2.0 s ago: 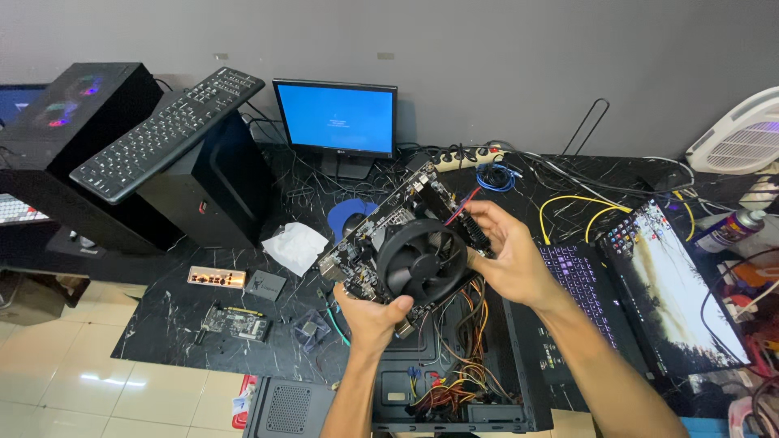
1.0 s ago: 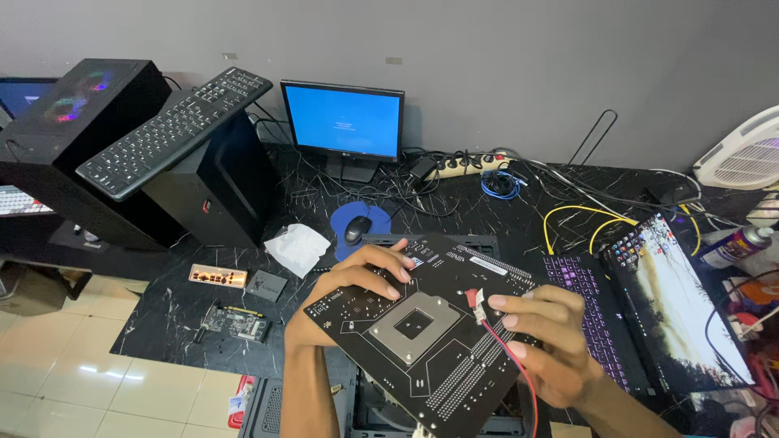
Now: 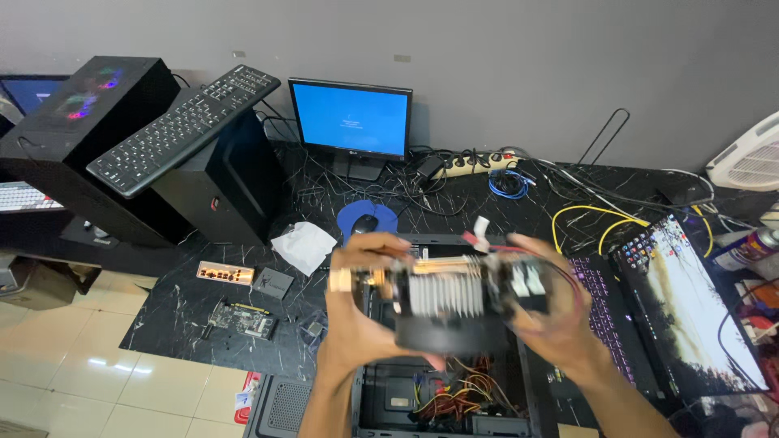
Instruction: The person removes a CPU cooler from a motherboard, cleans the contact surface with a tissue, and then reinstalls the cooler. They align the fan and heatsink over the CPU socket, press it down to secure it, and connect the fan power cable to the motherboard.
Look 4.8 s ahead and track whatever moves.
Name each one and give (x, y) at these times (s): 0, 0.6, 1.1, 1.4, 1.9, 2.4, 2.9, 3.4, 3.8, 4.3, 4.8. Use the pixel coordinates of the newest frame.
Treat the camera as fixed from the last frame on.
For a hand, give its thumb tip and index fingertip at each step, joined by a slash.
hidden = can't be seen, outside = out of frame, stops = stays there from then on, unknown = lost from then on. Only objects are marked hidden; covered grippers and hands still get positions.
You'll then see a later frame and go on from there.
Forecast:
motherboard with black CPU cooler fan: (444, 298) (433, 272) (436, 260) (442, 258) (439, 267) (455, 297) (461, 297) (475, 273) (483, 283) (500, 290) (503, 310)
left hand: (438, 369)/(387, 265) (427, 349)/(381, 247) (407, 284)/(391, 243) (437, 279)/(368, 239) (412, 292)/(367, 246) (417, 308)/(389, 253) (429, 310)/(404, 242) (485, 331)/(438, 269) (523, 344)/(530, 338) (489, 361)/(462, 307) (482, 371)/(479, 324)
right hand: (489, 306)/(524, 247) (500, 295)/(507, 255) (480, 283)/(486, 244) (478, 279)/(484, 239) (511, 293)/(503, 269) (495, 261)/(467, 260) (494, 278)/(490, 260) (537, 258)/(498, 204) (572, 279)/(541, 211) (545, 296)/(529, 227) (583, 333)/(571, 266)

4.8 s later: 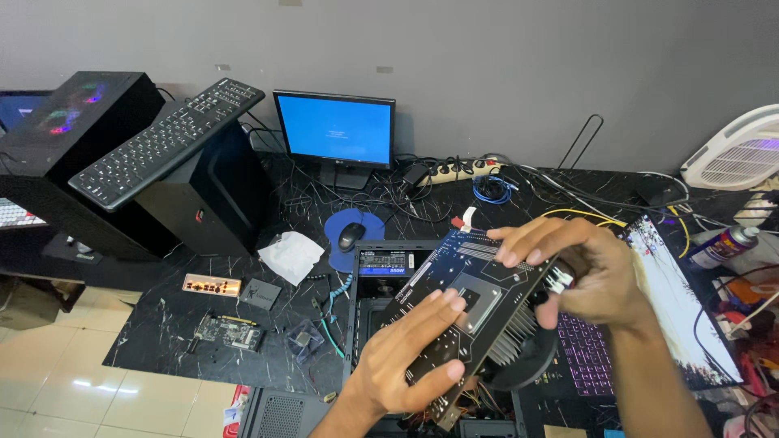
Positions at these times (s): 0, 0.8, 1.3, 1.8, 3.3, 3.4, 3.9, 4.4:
motherboard with black CPU cooler fan: (475, 310) (460, 291) (451, 308) (441, 317) (457, 265) (452, 262) (438, 259) (437, 259)
left hand: (456, 370)/(453, 324) (459, 316)/(385, 255) (401, 241)/(401, 253) (438, 233)/(453, 246) (430, 303)/(405, 259) (430, 308)/(405, 262) (441, 297)/(413, 247) (449, 285)/(418, 249)
right hand: (548, 329)/(536, 266) (495, 228)/(492, 183) (485, 227)/(483, 206) (435, 308)/(440, 289) (523, 241)/(482, 244) (514, 235)/(476, 237) (497, 241)/(463, 232) (499, 250)/(474, 235)

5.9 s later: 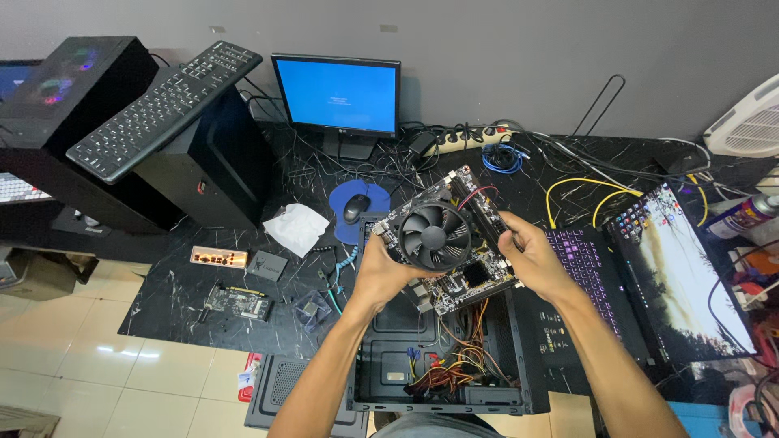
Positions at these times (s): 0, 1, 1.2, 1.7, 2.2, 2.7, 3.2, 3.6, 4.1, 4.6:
motherboard with black CPU cooler fan: (446, 241) (452, 248) (448, 240) (444, 235) (443, 237) (449, 239) (443, 241) (443, 241) (424, 244) (414, 269)
left hand: (451, 283)/(411, 233) (440, 273)/(387, 232) (423, 269)/(385, 237) (423, 252)/(417, 237) (421, 254)/(417, 240) (423, 248)/(372, 210) (413, 259)/(384, 229) (423, 260)/(382, 236) (407, 241)/(363, 223) (402, 291)/(381, 241)
right hand: (504, 230)/(481, 219) (522, 225)/(509, 232) (526, 236)/(506, 227) (514, 243)/(492, 222) (517, 257)/(497, 233) (524, 246)/(506, 227) (517, 245)/(502, 226) (524, 253)/(501, 229) (496, 251)/(492, 238) (524, 204)/(476, 207)

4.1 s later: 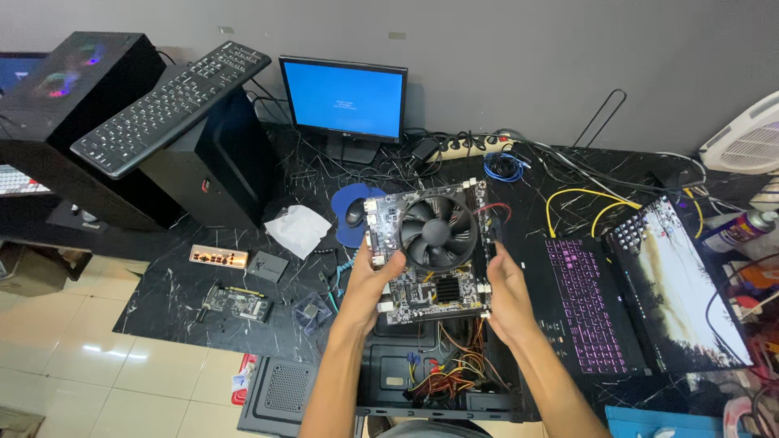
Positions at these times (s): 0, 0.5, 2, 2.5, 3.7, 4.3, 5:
motherboard with black CPU cooler fan: (431, 249) (421, 273) (435, 289) (430, 279) (432, 278) (430, 270) (451, 262)
left hand: (418, 245)/(371, 227) (410, 294)/(388, 245) (415, 322)/(385, 240) (422, 317)/(402, 244) (428, 312)/(392, 234) (451, 315)/(394, 246) (480, 313)/(400, 254)
right hand: (503, 258)/(497, 245) (531, 213)/(483, 214) (505, 221)/(497, 223) (493, 221)/(490, 228) (477, 227)/(477, 224) (478, 223)/(471, 202) (493, 227)/(479, 216)

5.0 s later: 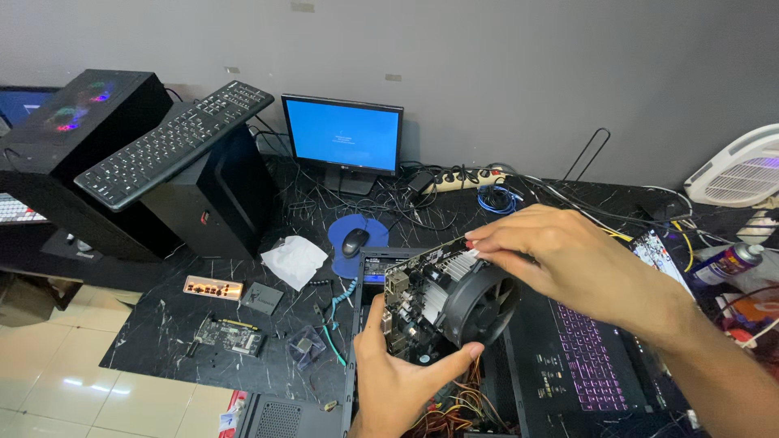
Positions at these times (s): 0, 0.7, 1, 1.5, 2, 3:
motherboard with black CPU cooler fan: (446, 298) (447, 294) (451, 294) (450, 298) (445, 296) (457, 312)
left hand: (475, 351)/(395, 290) (472, 352)/(377, 297) (475, 356)/(382, 298) (477, 356)/(386, 301) (475, 341)/(431, 285) (448, 334)/(420, 268)
right hand: (486, 266)/(472, 254) (492, 257)/(485, 245) (491, 265)/(490, 254) (492, 268)/(500, 268) (486, 259)/(491, 259) (483, 248)/(471, 233)

